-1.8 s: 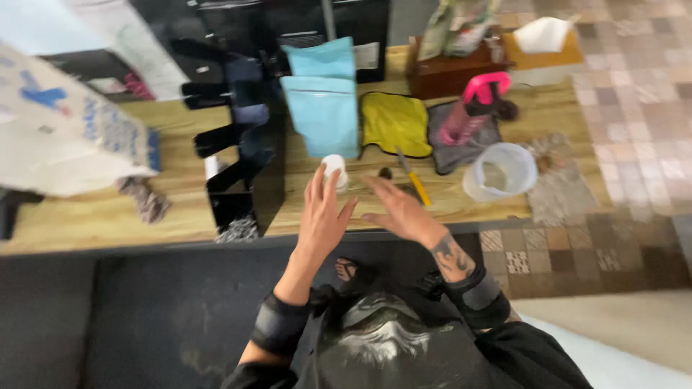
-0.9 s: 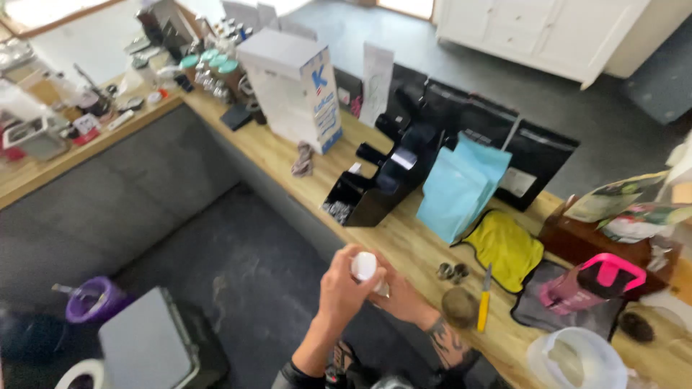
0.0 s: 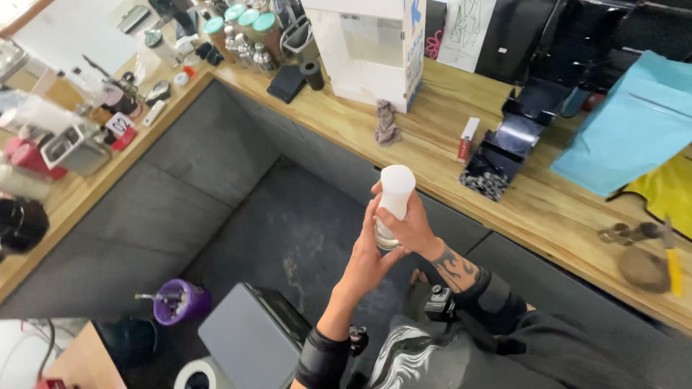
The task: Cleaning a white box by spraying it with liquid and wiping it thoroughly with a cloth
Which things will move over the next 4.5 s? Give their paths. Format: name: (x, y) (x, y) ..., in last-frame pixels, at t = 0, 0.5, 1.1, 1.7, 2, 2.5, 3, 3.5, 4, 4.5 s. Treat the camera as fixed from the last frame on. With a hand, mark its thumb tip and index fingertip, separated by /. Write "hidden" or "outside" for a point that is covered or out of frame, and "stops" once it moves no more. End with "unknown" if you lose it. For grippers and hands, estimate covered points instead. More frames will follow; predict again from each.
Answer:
white-topped clear spray bottle: (393, 203) (371, 120) (365, 91) (353, 90) (358, 93) (366, 96) (337, 93) (347, 116) (363, 126) (371, 134)
left hand: (408, 250)/(372, 195) (385, 161)/(379, 130) (363, 132)/(367, 104) (345, 129)/(352, 105) (345, 132)/(356, 107) (351, 134)/(360, 107) (339, 130)/(340, 108) (348, 153)/(353, 123) (350, 160)/(355, 143) (351, 161)/(361, 137)
right hand: (380, 210)/(383, 186) (357, 118)/(369, 98) (350, 79)/(363, 79) (338, 76)/(348, 75) (345, 77)/(357, 79) (354, 80)/(366, 82) (320, 79)/(330, 77) (332, 105)/(343, 103) (353, 112)/(365, 114) (367, 120)/(378, 124)

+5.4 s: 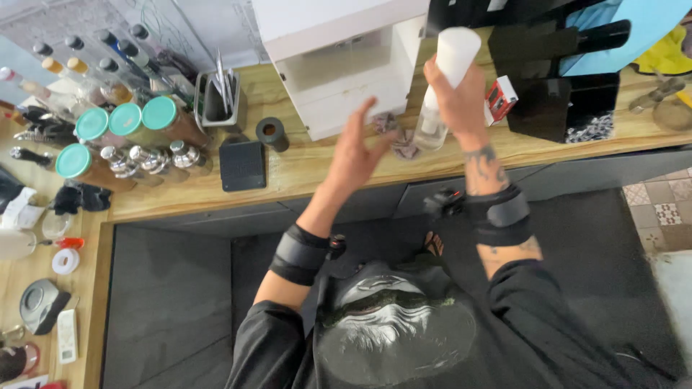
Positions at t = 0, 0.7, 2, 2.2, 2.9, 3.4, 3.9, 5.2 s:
white-topped clear spray bottle: (444, 86) outside (478, 37) (502, 43) (440, 85) (462, 39) (442, 15) (387, 152)
white box with blue logo: (343, 59) (343, 59) (343, 59) (343, 59) (343, 59) (343, 59) (343, 59) (381, 64)
left hand: (395, 139)/(372, 100) outside outside outside outside outside outside (318, 55)/(346, 14)
right hand: (429, 65)/(432, 66) outside (457, 5)/outside (488, 16)/(488, 17) (424, 72)/(422, 76) (449, 19)/(443, 22) outside (371, 131)/(384, 126)

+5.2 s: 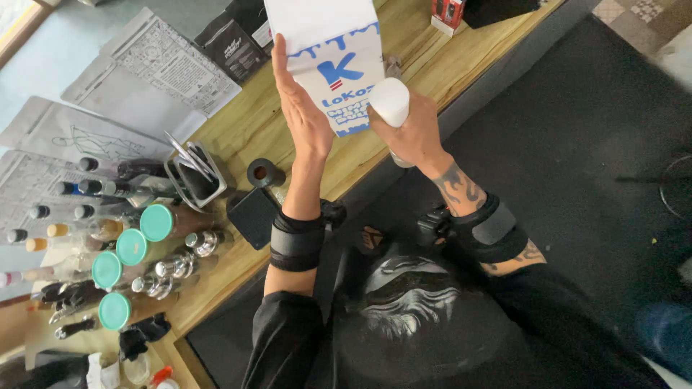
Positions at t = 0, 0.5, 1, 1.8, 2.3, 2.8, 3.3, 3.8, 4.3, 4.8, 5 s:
white-topped clear spray bottle: (394, 117) (400, 165) (378, 192) (328, 193) (304, 160) (265, 129) (250, 114) (223, 72) (238, 66) (240, 87) (246, 101)
left hand: (288, 89)/(275, 42) (309, 135)/(295, 115) (312, 134)/(312, 117) (256, 132)/(261, 95) (315, 191)/(284, 144) (276, 125)/(262, 104) (263, 99)/(266, 100) (230, 35)/(241, 49) (245, 34)/(247, 30) (243, 48)/(242, 56) (252, 68)/(245, 72)
right hand: (369, 112)/(374, 100) (380, 157)/(387, 149) (362, 180)/(372, 171) (310, 175)/(316, 167) (286, 164)/(301, 136) (296, 181)/(303, 128) (393, 185)/(397, 154) (418, 180)/(418, 158) (434, 177)/(433, 159) (430, 176)/(428, 160) (425, 178)/(422, 162)

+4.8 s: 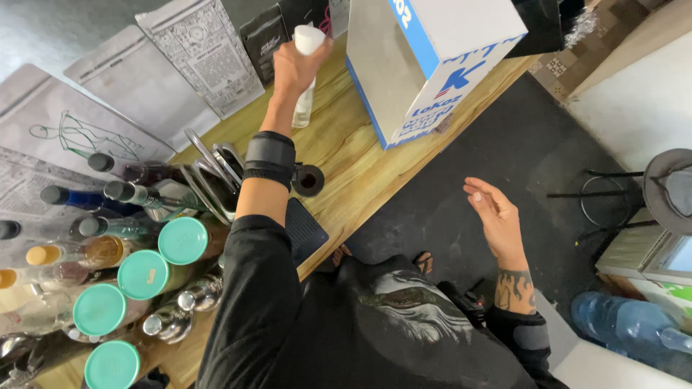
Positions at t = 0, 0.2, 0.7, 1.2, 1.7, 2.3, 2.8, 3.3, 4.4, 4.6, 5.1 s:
white-topped clear spray bottle: (306, 73) (303, 87) (326, 98) (339, 69) (343, 35) (352, 31) (419, 66) (535, 187) (619, 107) (616, 71) (580, 16)
left hand: (329, 41)/(316, 47) (325, 60)/(309, 62) (348, 106)/(339, 91) (367, 66)/(355, 56) (374, 11)/(359, 1) (399, 11)/(384, 6) (545, 86)/(543, 52) (662, 217)/(663, 177) outside outside outside
right hand: (475, 194)/(470, 181) (470, 195)/(463, 183) (459, 191)/(452, 179) (460, 198)/(454, 186) (467, 202)/(462, 190) (467, 200)/(461, 189) (531, 205)/(525, 192) (668, 231)/(677, 206) outside outside outside

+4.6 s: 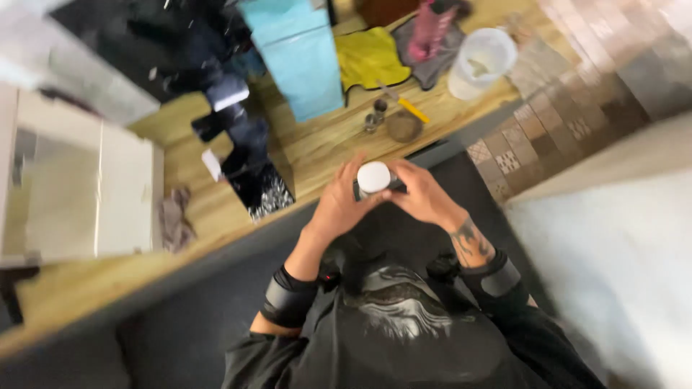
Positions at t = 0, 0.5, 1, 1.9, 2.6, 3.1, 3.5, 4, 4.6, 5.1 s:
white-topped clear spray bottle: (372, 180) (337, 108) (299, 137) (297, 113) (297, 113) (297, 113) hidden hidden hidden hidden
pinkish-grey checked cloth: (176, 219) (176, 219) (176, 219) (176, 219) (98, 243) (62, 324) outside outside outside outside
left hand: (386, 196)/(363, 152) (370, 81)/(341, 69) (327, 114)/(290, 107) outside outside outside outside outside outside outside
right hand: (384, 195)/(381, 167) (372, 84)/(354, 53) (330, 94)/(306, 71) outside (64, 273)/(61, 272) outside outside outside outside outside

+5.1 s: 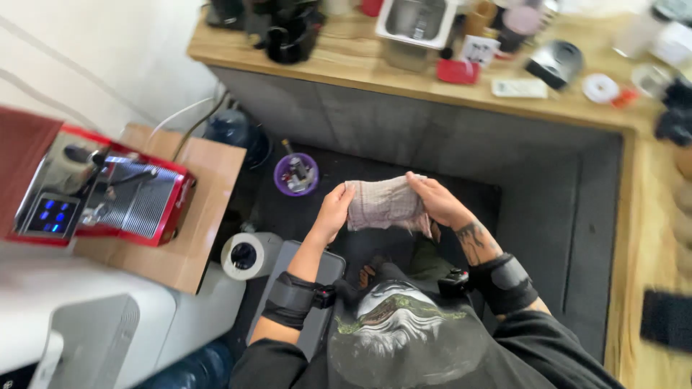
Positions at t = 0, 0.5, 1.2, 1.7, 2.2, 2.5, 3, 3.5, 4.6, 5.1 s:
pinkish-grey checked cloth: (385, 203) (385, 207) (400, 148) (348, 157) (334, 156) (331, 156) (333, 161) (340, 169) (358, 156) (337, 164)
left hand: (353, 188)/(361, 186) (328, 191)/(343, 186) (316, 183)/(318, 173) (277, 195)/(275, 185) (270, 197)/(266, 189) (269, 206)/(263, 198) (274, 213)/(265, 201) (302, 182)/(314, 159) (335, 176)/(336, 159) (320, 154)/(304, 134)
right hand: (409, 177)/(394, 187) (422, 156)/(417, 155) (412, 97)/(402, 90) (377, 89)/(364, 88) (371, 90)/(366, 100) (364, 84)/(357, 88) (372, 86)/(359, 84) (345, 103)/(330, 92) (341, 124)/(328, 140) (351, 106)/(324, 145)

